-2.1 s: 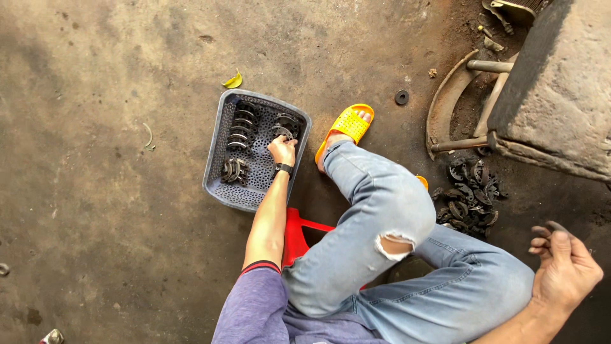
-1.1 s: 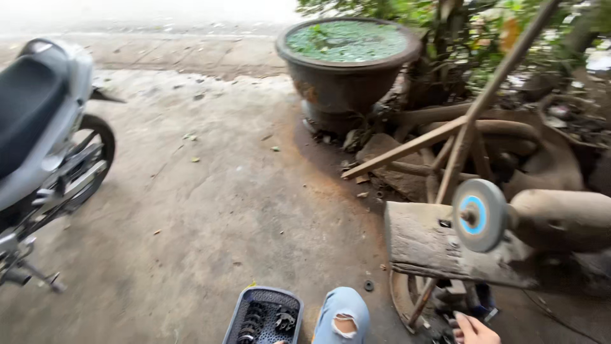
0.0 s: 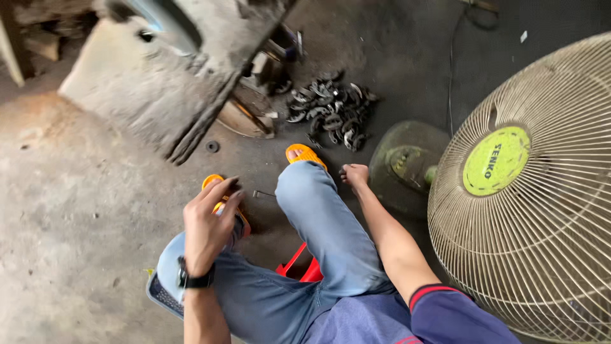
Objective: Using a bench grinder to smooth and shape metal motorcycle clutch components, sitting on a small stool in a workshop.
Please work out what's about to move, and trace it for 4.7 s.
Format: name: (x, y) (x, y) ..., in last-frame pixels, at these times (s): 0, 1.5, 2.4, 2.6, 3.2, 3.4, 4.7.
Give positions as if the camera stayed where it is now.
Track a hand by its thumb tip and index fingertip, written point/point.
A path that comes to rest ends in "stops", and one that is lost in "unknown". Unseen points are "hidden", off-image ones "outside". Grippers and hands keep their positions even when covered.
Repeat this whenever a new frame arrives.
curved metal clutch shoe: (230, 186) (275, 109) (200, 57) (193, 58) (194, 56) (199, 56) (186, 58)
left hand: (242, 196)/(238, 183) (247, 156)/(227, 124) (187, 71)/(190, 69) (182, 68)/(183, 67) (181, 61)/(181, 62) (184, 61)/(185, 60) (179, 70)/(180, 69)
right hand: (342, 167)/(340, 168) (297, 114)/(289, 117) (224, 53)/(220, 58) (218, 53)/(214, 59) (220, 53)/(216, 60) (221, 51)/(217, 59) (207, 49)/(205, 55)

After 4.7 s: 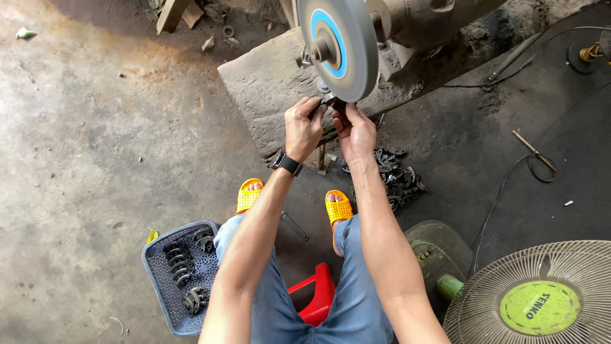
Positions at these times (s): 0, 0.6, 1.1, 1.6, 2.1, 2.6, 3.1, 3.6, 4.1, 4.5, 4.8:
curved metal clutch shoe: (333, 101) (325, 101) (326, 101) (326, 102) (325, 105) (326, 104) (330, 102) (319, 104) (320, 103) (321, 102) (316, 99)
left hand: (326, 109)/(328, 108) (314, 115)/(316, 113) (321, 116)/(323, 116) (324, 114)/(325, 114) (318, 120)/(318, 117) (320, 118)/(322, 118) (327, 113)/(327, 111) (309, 126)/(310, 123) (312, 126)/(316, 126) (315, 120)/(317, 118) (309, 120)/(311, 115)
right hand: (351, 103)/(344, 104) (339, 106)/(333, 106) (345, 103)/(339, 104) (347, 99)/(342, 101) (339, 104)/(335, 103) (343, 101)/(337, 101) (350, 99)/(345, 99) (330, 106)/(325, 105) (334, 102)/(328, 103) (338, 101)/(332, 102) (330, 100)/(324, 101)

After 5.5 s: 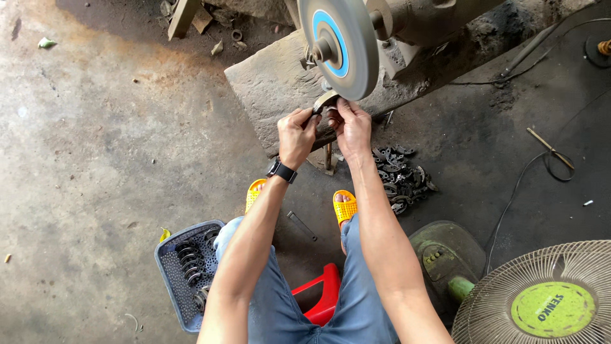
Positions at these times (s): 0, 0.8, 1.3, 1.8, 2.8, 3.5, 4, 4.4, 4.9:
curved metal clutch shoe: (326, 99) (324, 99) (311, 103) (327, 102) (335, 107) (347, 105) (331, 108) (345, 105) (342, 103)
left hand: (319, 119)/(321, 115) (316, 122)/(318, 120) (299, 121)/(300, 116) (314, 120)/(315, 115) (321, 121)/(321, 117) (337, 116)/(339, 116) (327, 133)/(330, 129) (327, 113)/(334, 105) (329, 113)/(333, 106)
right hand: (341, 99)/(336, 100) (337, 101)/(332, 101) (323, 106)/(318, 105) (337, 108)/(333, 105) (345, 115)/(340, 113) (361, 106)/(355, 111) (340, 107)/(336, 107) (358, 108)/(351, 108) (357, 104)/(351, 103)

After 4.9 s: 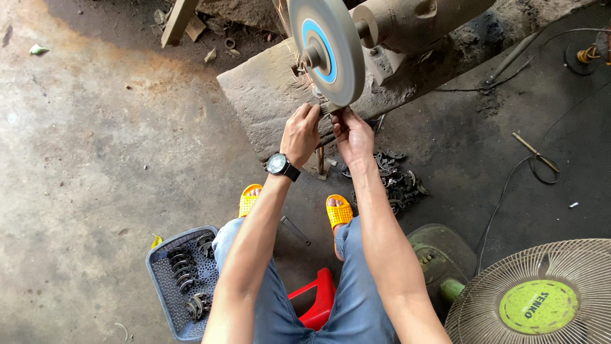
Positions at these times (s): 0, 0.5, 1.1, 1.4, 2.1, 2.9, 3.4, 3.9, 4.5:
curved metal clutch shoe: (331, 108) (316, 115) (339, 110) (319, 115) (290, 244) outside (179, 312) stops
left hand: (319, 118)/(323, 112) (304, 134)/(303, 133) (328, 114)/(329, 117) (308, 134)/(309, 133) (294, 275)/(291, 265) outside (191, 319)/(194, 317) (191, 318)/(189, 314) (189, 324)/(185, 320)
right hand: (346, 109)/(341, 109) (327, 117)/(324, 116) (351, 111)/(347, 114) (330, 118)/(329, 121) (293, 232)/(287, 227) (342, 189)/(340, 183) (359, 183)/(356, 179) (359, 182)/(357, 178) (360, 179)/(358, 173)

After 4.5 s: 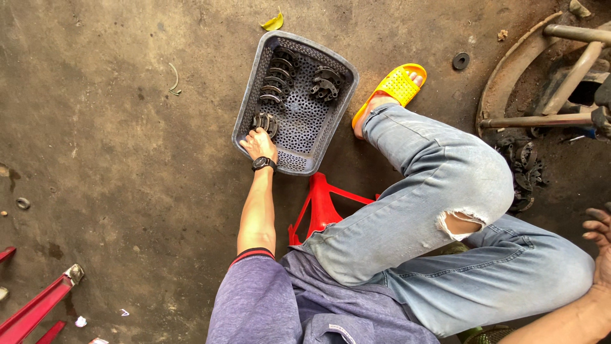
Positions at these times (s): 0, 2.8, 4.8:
left hand: (262, 143)/(260, 135) (273, 135)/(251, 121) unknown
right hand: outside/(605, 203) (606, 206)/(598, 197) (490, 195)/(485, 194)

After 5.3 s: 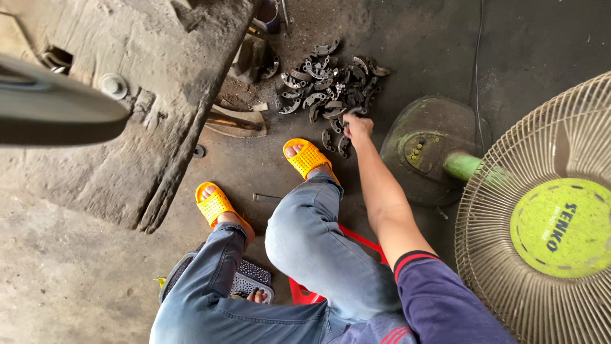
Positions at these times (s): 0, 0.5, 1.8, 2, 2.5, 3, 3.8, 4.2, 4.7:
curved metal clutch shoe: (344, 146) (347, 149) (126, 144) (119, 141) (104, 157) (91, 166) (101, 167) (111, 153) (80, 166)
right hand: (344, 119)/(347, 125) (354, 142)/(354, 146) (147, 127)/(149, 131) (145, 120)/(146, 124) (129, 137)/(131, 139) (118, 139)/(125, 143) (121, 147)/(126, 144) (131, 138)/(126, 135) (109, 145)/(106, 142)

